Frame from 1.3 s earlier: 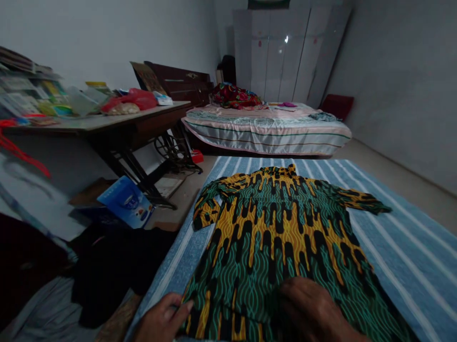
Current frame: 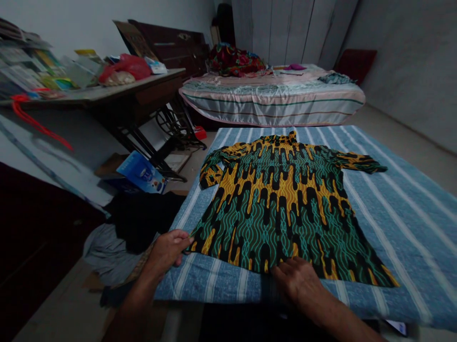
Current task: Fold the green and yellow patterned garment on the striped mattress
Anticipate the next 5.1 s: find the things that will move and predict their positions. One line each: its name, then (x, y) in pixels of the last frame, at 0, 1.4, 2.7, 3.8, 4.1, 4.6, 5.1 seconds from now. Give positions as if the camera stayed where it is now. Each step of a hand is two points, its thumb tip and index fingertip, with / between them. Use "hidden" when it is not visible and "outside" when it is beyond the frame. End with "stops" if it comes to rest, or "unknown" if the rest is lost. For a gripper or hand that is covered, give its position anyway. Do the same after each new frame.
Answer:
left hand: (196, 238)/(190, 242) (261, 268)/(265, 270) (262, 269)/(264, 273) (269, 284)/(269, 290) (221, 248)/(222, 250) (199, 250)/(202, 254) (183, 248)/(189, 248)
right hand: (284, 277)/(279, 282) (283, 256)/(285, 254) (286, 270)/(285, 275) (282, 271)/(282, 278) (279, 274)/(276, 279) (284, 275)/(275, 278) (283, 275)/(273, 274)

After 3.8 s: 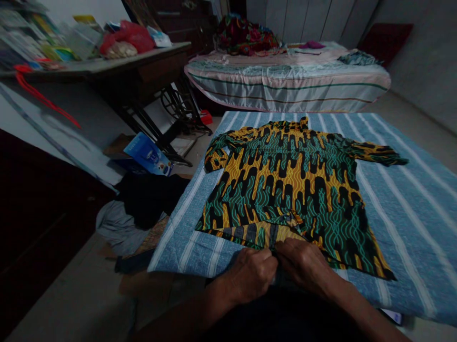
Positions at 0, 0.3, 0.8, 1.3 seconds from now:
left hand: (269, 266)/(268, 271) (223, 229)/(224, 231) (201, 229)/(204, 233) (185, 227)/(191, 227)
right hand: (283, 255)/(281, 261) (279, 258)/(276, 262) (284, 259)/(275, 261) (283, 259)/(273, 257)

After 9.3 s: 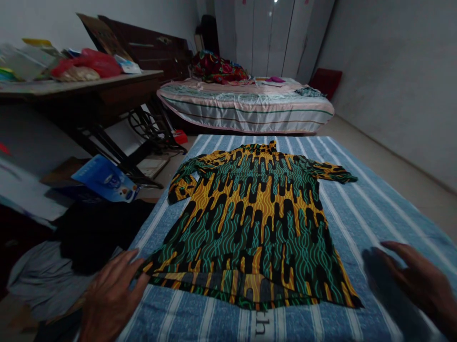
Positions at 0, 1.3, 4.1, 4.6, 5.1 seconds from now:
left hand: (144, 275)/(144, 262) (126, 298)/(136, 292) (162, 284)/(160, 276) (215, 310)/(227, 307) unknown
right hand: (382, 257)/(381, 248) (381, 323)/(356, 299) unknown

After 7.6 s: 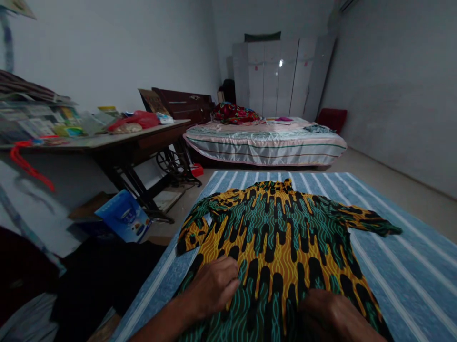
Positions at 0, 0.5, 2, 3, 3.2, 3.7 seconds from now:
green and yellow patterned shirt: (273, 258) (263, 250) (267, 245) (267, 242) stops
left hand: (236, 277)/(235, 284) (236, 193)/(237, 194) (217, 205)/(212, 204) (214, 222)/(207, 228) (209, 222)/(204, 228) (238, 216)/(237, 207)
right hand: (308, 312)/(308, 321) (292, 217)/(294, 225) (244, 203)/(243, 201) (231, 204)/(234, 196) (231, 204)/(234, 196) (230, 201)/(233, 192)

